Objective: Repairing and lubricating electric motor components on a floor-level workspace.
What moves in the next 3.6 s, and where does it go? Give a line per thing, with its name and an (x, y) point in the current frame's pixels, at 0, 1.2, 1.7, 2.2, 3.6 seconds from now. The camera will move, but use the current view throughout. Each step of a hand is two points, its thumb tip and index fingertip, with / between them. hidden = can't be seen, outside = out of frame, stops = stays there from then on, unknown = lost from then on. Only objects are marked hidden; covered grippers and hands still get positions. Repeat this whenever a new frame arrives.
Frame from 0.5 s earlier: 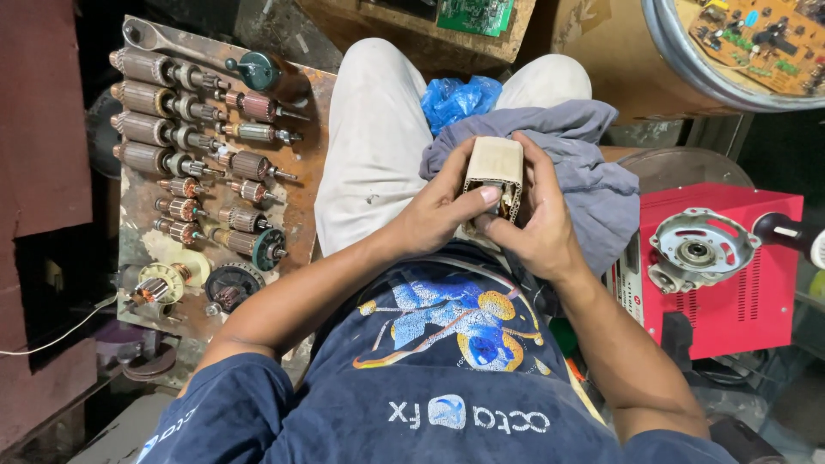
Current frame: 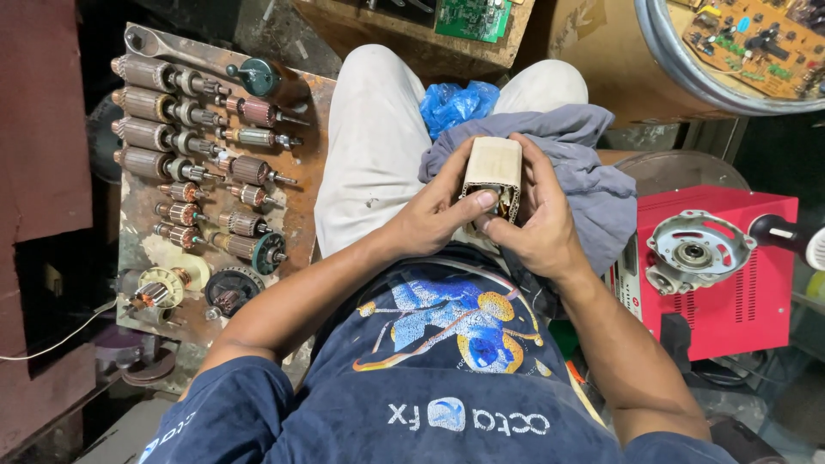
cardboard-wrapped motor stator: (491, 178) (482, 163) (492, 174) (497, 183) (469, 156)
left hand: (487, 200)/(486, 132) (473, 155)/(478, 125) (449, 116)/(497, 127) (464, 177)/(510, 135) (466, 180)/(477, 107)
right hand: (477, 226)/(514, 139) (462, 224)/(522, 119) (479, 232)/(530, 124) (515, 234)/(514, 136) (485, 181)/(486, 168)

